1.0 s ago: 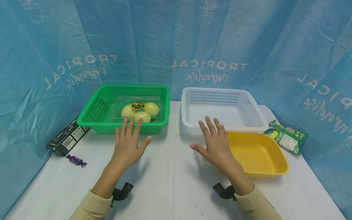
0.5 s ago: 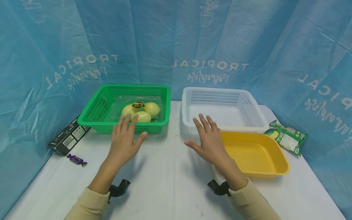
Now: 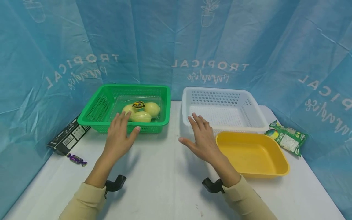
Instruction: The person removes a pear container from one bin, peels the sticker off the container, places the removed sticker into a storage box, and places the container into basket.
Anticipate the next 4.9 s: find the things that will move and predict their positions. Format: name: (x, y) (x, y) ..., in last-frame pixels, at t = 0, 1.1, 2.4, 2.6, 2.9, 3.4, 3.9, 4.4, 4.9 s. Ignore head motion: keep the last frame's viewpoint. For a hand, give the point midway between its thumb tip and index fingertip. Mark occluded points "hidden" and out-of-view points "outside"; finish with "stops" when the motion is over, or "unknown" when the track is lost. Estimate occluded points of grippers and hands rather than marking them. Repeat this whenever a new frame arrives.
left hand: (132, 119) (117, 110) (110, 103) (109, 103) (110, 102) (112, 101) (113, 102) (116, 103) (117, 105)
right hand: (181, 127) (169, 121) (161, 119) stops

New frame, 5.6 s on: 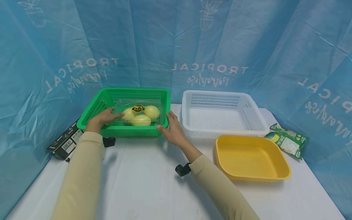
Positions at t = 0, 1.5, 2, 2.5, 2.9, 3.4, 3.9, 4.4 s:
clear plastic container of pears: (137, 112) (138, 110) (138, 108) (138, 108) (137, 108) (133, 103) (126, 99) (123, 98)
black and yellow sticker: (138, 108) (141, 104) (142, 103) (142, 103) (142, 103) (135, 95) (128, 91) (123, 88)
left hand: (116, 110) (117, 100) (117, 98) (117, 98) (116, 98) (106, 92) (96, 91) (84, 90)

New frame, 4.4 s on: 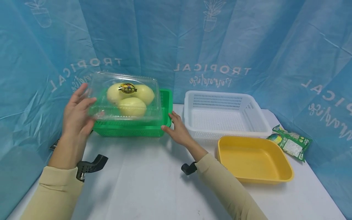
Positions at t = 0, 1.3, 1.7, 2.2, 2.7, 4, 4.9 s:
clear plastic container of pears: (127, 98) (127, 143) (130, 155) (134, 161) (138, 161) (156, 161) (159, 161)
black and yellow sticker: (127, 89) (128, 133) (131, 145) (135, 152) (139, 152) (156, 151) (160, 151)
left hand: (88, 90) (83, 141) (90, 153) (97, 158) (103, 158) (126, 156) (134, 155)

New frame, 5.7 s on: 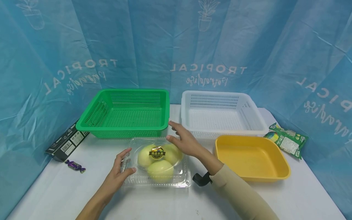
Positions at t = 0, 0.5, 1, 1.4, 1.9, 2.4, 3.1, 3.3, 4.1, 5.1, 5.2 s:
black and yellow sticker: (157, 153) (157, 153) (157, 153) (157, 152) (157, 152) (157, 152) (158, 152) (158, 152) (158, 152) (163, 149) (165, 149)
right hand: (164, 129) (157, 138) (151, 148) (149, 150) (148, 152) (149, 153) (152, 154) (151, 153) (153, 155) (160, 150) (161, 150)

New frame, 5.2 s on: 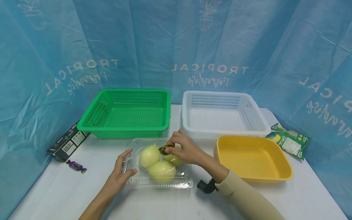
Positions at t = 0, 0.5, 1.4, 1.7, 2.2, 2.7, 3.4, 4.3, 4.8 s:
black and yellow sticker: (166, 149) (186, 146) (222, 146) (232, 147) (244, 149) (247, 153) (245, 158) stops
right hand: (162, 150) (182, 147) (219, 147) (229, 148) (240, 150) (244, 154) (241, 160) (240, 159) (239, 158)

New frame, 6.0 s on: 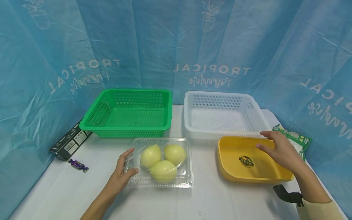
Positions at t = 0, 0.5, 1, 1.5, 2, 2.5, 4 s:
clear plastic container of pears: (160, 163) (160, 163) (160, 163) (160, 163) (160, 162) (160, 162) (176, 138)
right hand: (253, 139) (256, 128) (253, 123) stops

